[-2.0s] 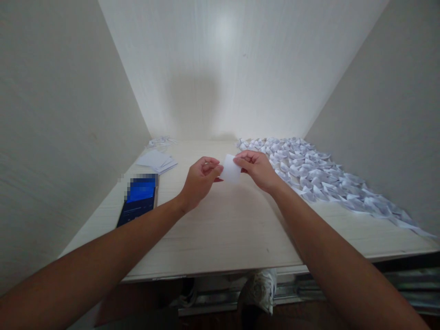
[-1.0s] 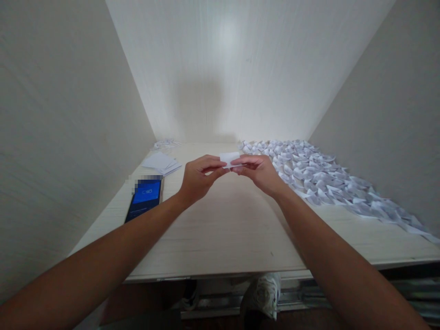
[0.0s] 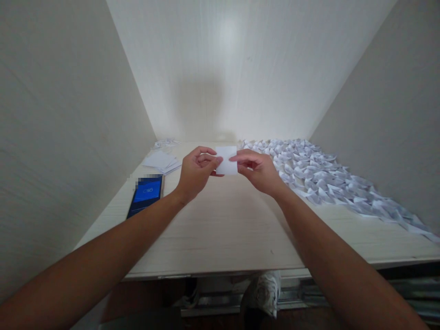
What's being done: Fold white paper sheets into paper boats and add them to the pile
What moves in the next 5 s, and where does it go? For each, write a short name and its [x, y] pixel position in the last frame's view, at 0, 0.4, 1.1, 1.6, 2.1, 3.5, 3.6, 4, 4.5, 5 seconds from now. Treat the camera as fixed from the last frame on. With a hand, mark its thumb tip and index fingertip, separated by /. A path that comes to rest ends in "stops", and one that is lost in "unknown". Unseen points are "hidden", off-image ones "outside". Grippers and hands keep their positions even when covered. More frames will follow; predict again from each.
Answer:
left hand: [225, 158]/[215, 156] [226, 165]/[227, 160] [228, 160]/[222, 149] [228, 161]/[223, 153] [230, 162]/[225, 155] [229, 161]/[224, 158] [230, 163]/[224, 157] [231, 165]/[222, 156] [231, 164]/[221, 154] [230, 161]/[224, 163]
right hand: [233, 166]/[231, 161] [233, 164]/[234, 162] [230, 161]/[234, 162] [227, 162]/[233, 151] [229, 160]/[231, 160] [229, 161]/[231, 166] [229, 161]/[232, 167] [230, 157]/[233, 163] [234, 155]/[236, 160] [234, 157]/[236, 162]

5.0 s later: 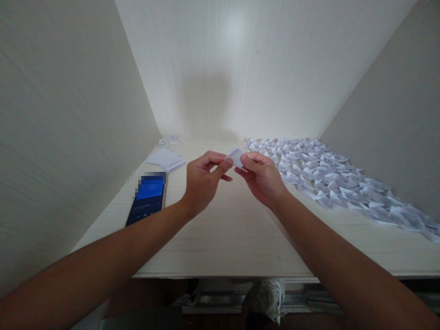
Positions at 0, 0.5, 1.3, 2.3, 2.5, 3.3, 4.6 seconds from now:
small white paper sheet: [236, 158] [237, 159] [232, 165] [232, 166] [231, 168] [248, 161] [239, 177]
left hand: [237, 160]/[231, 162] [236, 159]/[228, 162] [230, 157]/[227, 162] [236, 166]/[229, 167] [237, 166]/[226, 171] [248, 188]/[241, 193] [237, 169]/[235, 167]
right hand: [241, 156]/[243, 161] [242, 156]/[244, 161] [234, 162]/[236, 167] [228, 168]/[232, 173] [230, 167]/[232, 171] [249, 150]/[252, 155] [237, 163]/[236, 169]

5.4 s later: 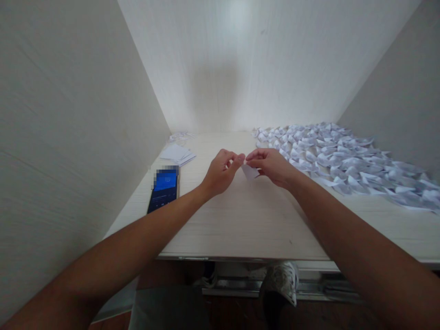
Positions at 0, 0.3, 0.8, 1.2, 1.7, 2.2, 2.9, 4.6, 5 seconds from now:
small white paper sheet: [250, 171] [238, 178] [233, 179] [236, 179] [238, 178] [238, 178] [240, 178] [234, 182] [240, 177]
left hand: [243, 156]/[241, 166] [234, 173]/[233, 169] [231, 172]/[231, 170] [233, 173]/[239, 174] [231, 177]/[237, 183] [233, 178]/[235, 182] [236, 179]/[238, 183] [230, 186]/[221, 189] [235, 178]/[236, 181]
right hand: [245, 164]/[247, 161] [243, 172]/[243, 170] [238, 181]/[237, 176] [238, 182]/[239, 177] [238, 182]/[237, 175] [240, 182]/[237, 177] [240, 183]/[235, 175] [240, 182]/[238, 175] [241, 183]/[239, 169]

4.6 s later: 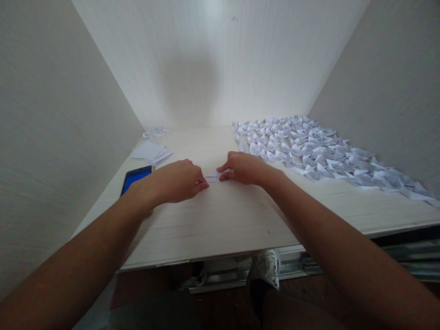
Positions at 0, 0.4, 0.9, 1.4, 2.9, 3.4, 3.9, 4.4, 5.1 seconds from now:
small white paper sheet: [213, 177] [219, 172] [221, 176] [219, 173] [216, 178] [217, 174] [220, 181] [223, 178] [219, 180]
left hand: [209, 181]/[200, 185] [214, 173]/[217, 176] [215, 174]/[218, 173] [219, 173]/[218, 173] [210, 181]/[211, 181] [213, 185]/[216, 180] [222, 190]/[215, 181] [220, 180]/[219, 179] [217, 174]/[217, 175]
right hand: [220, 176]/[218, 169] [221, 178]/[218, 163] [221, 173]/[225, 171] [223, 168]/[222, 170] [223, 174]/[217, 176] [222, 175]/[215, 172] [225, 186]/[225, 183] [227, 190]/[226, 179] [225, 194]/[225, 177]

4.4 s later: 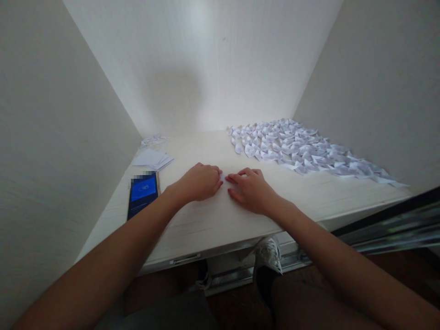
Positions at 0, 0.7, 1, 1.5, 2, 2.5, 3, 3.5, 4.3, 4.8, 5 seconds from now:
small white paper sheet: [224, 179] [221, 180] [222, 182] [237, 168] [237, 168] [237, 169] [239, 170] [240, 171] [240, 174] [245, 180] [244, 178]
left hand: [222, 180]/[220, 179] [218, 175]/[218, 176] [221, 182]/[215, 180] [242, 174]/[236, 170] [244, 175]/[237, 161] [246, 175]/[237, 162] [245, 173]/[239, 168] [244, 180]/[241, 170] [246, 176]/[237, 172] [247, 175]/[238, 172] [241, 163]/[236, 173]
right hand: [229, 188]/[226, 179] [228, 192]/[226, 177] [228, 193]/[224, 178] [240, 174]/[240, 165] [244, 173]/[239, 163] [244, 173]/[241, 168] [248, 176]/[236, 170] [244, 171]/[240, 173] [241, 175]/[243, 171] [241, 174]/[243, 177] [242, 174]/[243, 176]

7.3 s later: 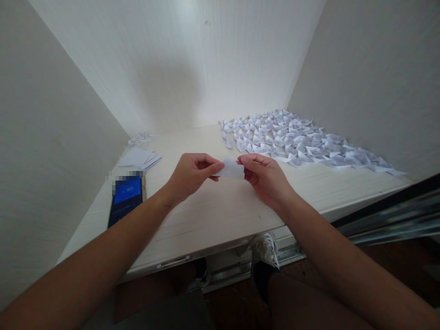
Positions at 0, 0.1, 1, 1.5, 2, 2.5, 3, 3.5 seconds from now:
small white paper sheet: [232, 170] [232, 168] [228, 171] [231, 166] [233, 164] [229, 160] stops
left hand: [227, 165]/[223, 168] [227, 164]/[222, 168] [226, 168]/[221, 170] [225, 167]/[223, 163] [224, 168]/[224, 163] [225, 167]/[223, 163] [227, 164]/[222, 161] [228, 163]/[217, 153]
right hand: [240, 157]/[239, 161] [243, 155]/[239, 159] [232, 170]/[232, 158] [236, 166]/[238, 155] [242, 159]/[241, 159] [235, 166]/[234, 160] [234, 165]/[238, 163] [233, 163]/[241, 156]

